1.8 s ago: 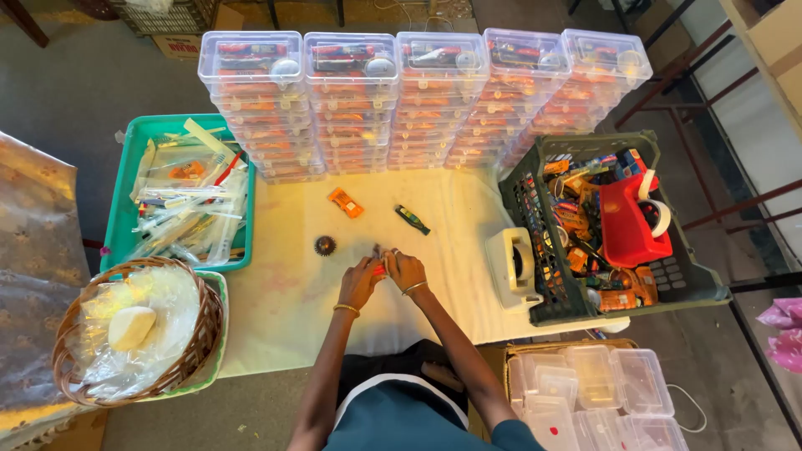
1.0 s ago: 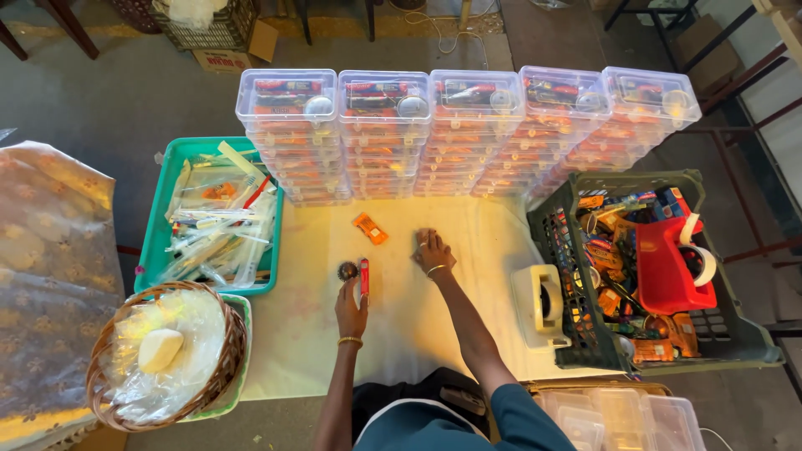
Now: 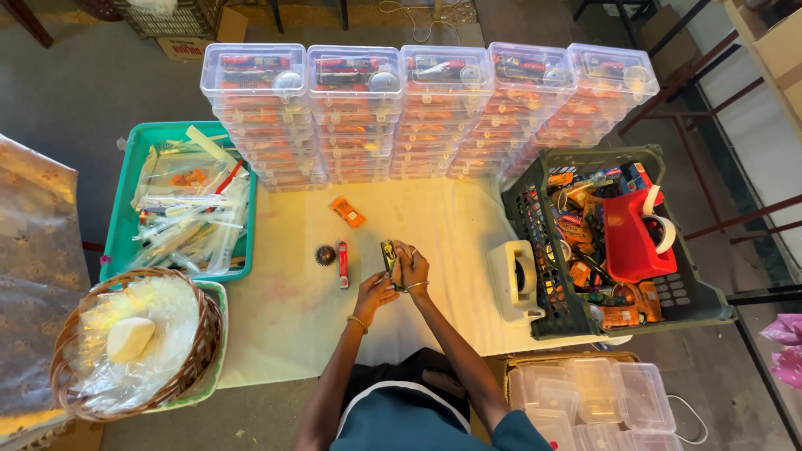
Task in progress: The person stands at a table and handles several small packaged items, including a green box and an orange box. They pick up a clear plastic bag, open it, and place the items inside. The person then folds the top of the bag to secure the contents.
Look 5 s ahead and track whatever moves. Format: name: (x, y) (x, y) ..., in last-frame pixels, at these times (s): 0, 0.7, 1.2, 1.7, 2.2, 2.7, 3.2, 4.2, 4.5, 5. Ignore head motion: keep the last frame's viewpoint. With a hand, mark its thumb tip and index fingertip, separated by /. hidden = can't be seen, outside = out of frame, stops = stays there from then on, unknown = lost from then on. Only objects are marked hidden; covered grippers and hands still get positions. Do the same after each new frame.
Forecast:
dark green bottle-shaped item: (391, 261) (393, 269) (391, 263) (390, 257) (383, 260) (357, 260) (351, 262) stops
folded brown paper piece: (399, 267) (403, 273) (388, 266) (402, 263) (411, 278) (391, 282) (383, 287) (397, 270) stops
left hand: (387, 276)/(392, 272) (392, 270)/(391, 271) (384, 259)/(385, 260) (387, 251)/(386, 246) (366, 247)/(365, 242) (338, 255)/(333, 251) (334, 258)/(328, 254) stops
right hand: (401, 245)/(400, 247) (398, 263)/(398, 256) (389, 268)/(392, 250) (408, 260)/(406, 255) (410, 253)/(402, 266) (427, 261)/(428, 260) (388, 289)/(398, 270) (400, 269)/(402, 251) (403, 273)/(409, 267) (402, 270)/(415, 258)

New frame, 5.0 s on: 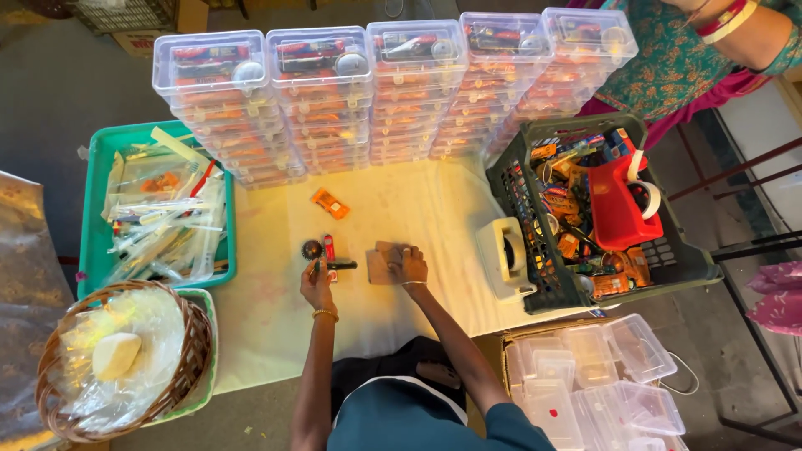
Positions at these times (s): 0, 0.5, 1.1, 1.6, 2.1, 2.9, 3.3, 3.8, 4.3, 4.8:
dark green bottle-shaped item: (338, 266) (340, 267) (346, 274) (356, 272) (362, 267) (355, 266) (354, 266) (353, 265) (358, 270) (352, 264)
folded brown paper piece: (385, 263) (388, 263) (362, 261) (369, 274) (378, 273) (369, 272) (369, 272) (365, 267) (372, 273) (398, 245)
left hand: (322, 262)/(316, 258) (323, 263)/(318, 259) (350, 271)/(348, 269) (364, 271)/(363, 262) (362, 266)/(361, 259) (359, 262)/(357, 257) (360, 263)/(359, 270) (347, 255)/(347, 264) (353, 261)/(353, 263) (333, 258)/(331, 266)
right hand: (390, 263)/(402, 250) (394, 256)/(408, 242) (353, 283)/(363, 271) (372, 266)/(377, 264) (380, 262)/(383, 267) (363, 275)/(373, 262) (366, 281)/(377, 258) (371, 273)/(374, 257) (362, 285)/(371, 269) (386, 250)/(401, 238)

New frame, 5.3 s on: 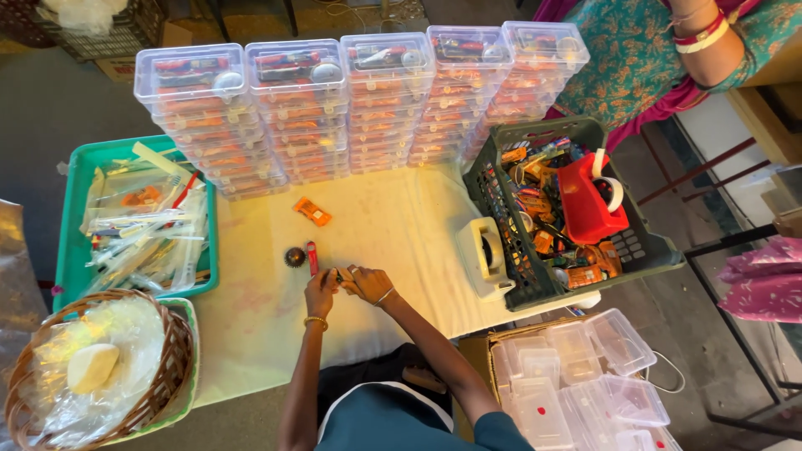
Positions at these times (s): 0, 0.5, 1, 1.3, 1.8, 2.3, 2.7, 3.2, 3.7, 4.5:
dark green bottle-shaped item: (337, 277) (338, 276) (349, 281) (350, 274) (346, 273) (350, 277) (351, 275) (348, 271) (344, 273) (356, 290)
folded brown paper piece: (347, 277) (350, 278) (364, 271) (368, 265) (364, 266) (370, 269) (370, 267) (368, 265) (365, 285) (366, 280)
left hand: (334, 269)/(336, 269) (332, 267)/(333, 277) (335, 271)/(334, 288) (334, 270)/(339, 272) (330, 269)/(334, 272) (334, 273)/(337, 274) (335, 271)/(338, 273) (332, 269)/(332, 262) (339, 270)/(342, 266) (363, 295)/(359, 278)
right hand: (341, 283)/(350, 267) (343, 291)/(358, 269) (357, 269)/(369, 271) (363, 258)/(371, 262) (360, 261)/(364, 258) (367, 263)/(368, 261) (368, 258)/(369, 259) (368, 261)/(366, 256) (367, 263)/(369, 272) (365, 277)/(366, 273)

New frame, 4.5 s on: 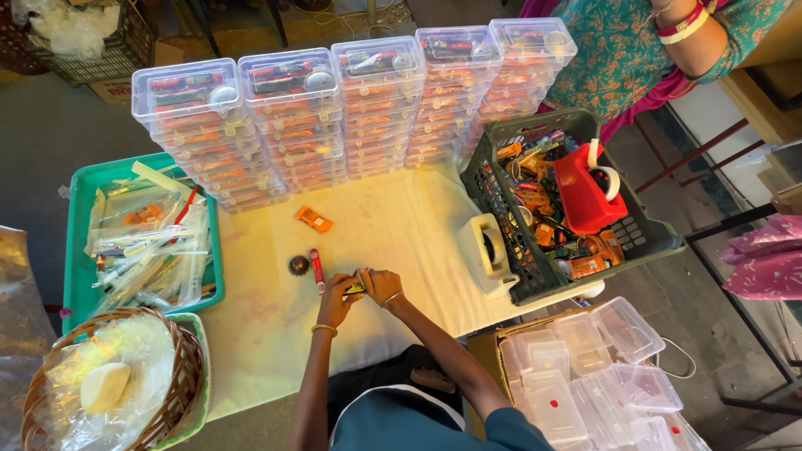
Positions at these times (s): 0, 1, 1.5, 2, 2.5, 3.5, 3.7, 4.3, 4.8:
dark green bottle-shaped item: (353, 289) (340, 294) (356, 292) (363, 288) (366, 268) (357, 291) (357, 293) (350, 299) (355, 306)
folded brown paper piece: (362, 279) (351, 285) (366, 280) (375, 265) (357, 271) (360, 267) (371, 267) (369, 275) (378, 271)
left hand: (361, 294)/(356, 278) (353, 295)/(345, 279) (356, 297)/(353, 282) (364, 296)/(359, 286) (355, 300)/(352, 272) (350, 292)/(363, 305) (359, 299)/(362, 307) (356, 308)/(346, 302) (363, 311)/(352, 315)
right hand: (362, 277)/(363, 273) (346, 296)/(344, 272) (366, 264)/(373, 281) (391, 255)/(379, 264) (364, 265)/(352, 271) (352, 263)/(350, 274) (363, 257)/(361, 268) (355, 270)/(354, 278) (371, 261)/(365, 270)

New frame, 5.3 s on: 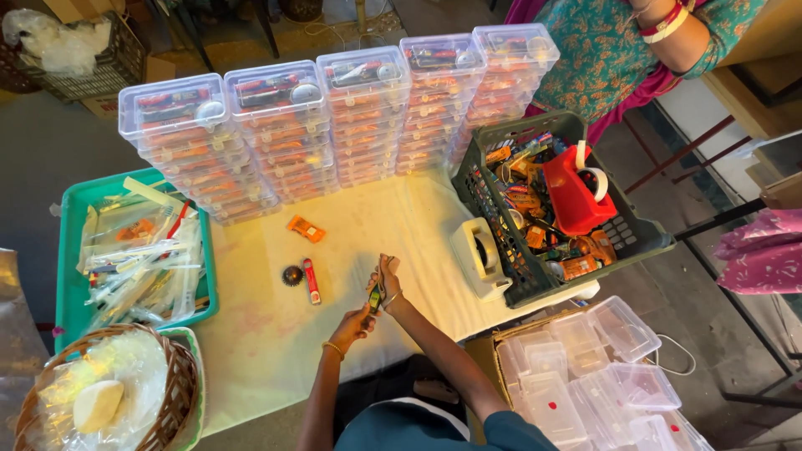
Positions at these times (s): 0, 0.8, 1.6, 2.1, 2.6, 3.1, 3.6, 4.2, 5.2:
dark green bottle-shaped item: (375, 299) (364, 300) (369, 289) (351, 285) (367, 298) (375, 297) (354, 307) (360, 289) (413, 256)
folded brown paper piece: (387, 267) (379, 275) (380, 271) (364, 288) (373, 297) (377, 285) (360, 297) (373, 279) (428, 260)
left hand: (368, 301)/(380, 316) (374, 306)/(361, 306) (382, 302)/(367, 303) (349, 288)/(356, 270) (357, 296)/(360, 283) (367, 295)/(363, 287) (349, 293)/(351, 292) (350, 289)/(350, 284) (332, 302)/(312, 280)
right hand: (384, 254)/(375, 267) (368, 267)/(367, 282) (372, 263)/(369, 280) (353, 294)/(362, 302) (364, 283)/(362, 306) (370, 276)/(379, 278) (355, 299)/(355, 279) (375, 270)/(380, 276) (429, 254)/(426, 257)

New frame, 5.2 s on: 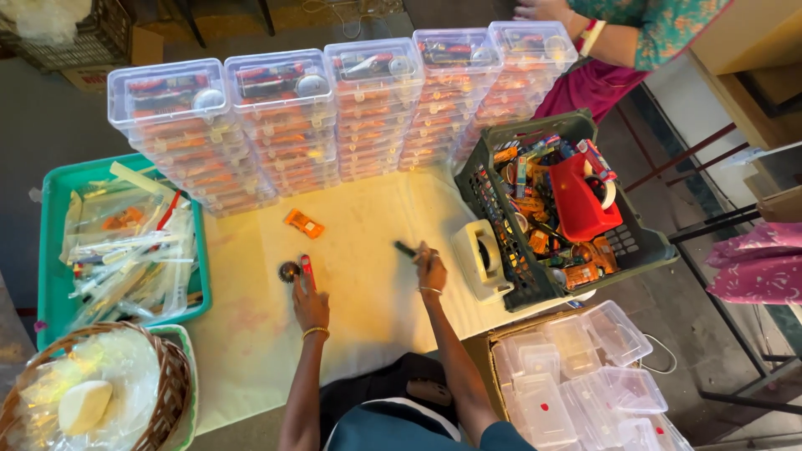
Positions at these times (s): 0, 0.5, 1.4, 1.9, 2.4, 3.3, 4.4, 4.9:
small red rectangular pack: (307, 273) (339, 281) (338, 282) (342, 278) (337, 257) (341, 275) (346, 286) (342, 290)
dark green bottle-shaped item: (409, 251) (425, 251) stops
folded brown paper piece: (424, 254) (362, 265) (354, 275) (353, 278) (359, 272) (348, 277) (354, 280) (352, 289)
left hand: (324, 293)/(305, 270) (342, 283)/(345, 274) (327, 273)/(338, 280) (334, 269)/(344, 276) (345, 267)/(346, 262) (341, 268)/(347, 296) (340, 275)/(338, 272) (333, 273)/(326, 273)
right hand: (425, 249)/(422, 251) (341, 294)/(343, 268) (352, 280)/(356, 266) (354, 279)/(358, 268) (363, 259)/(364, 261) (344, 281)/(346, 276) (353, 279)/(357, 273) (349, 280)/(359, 287)

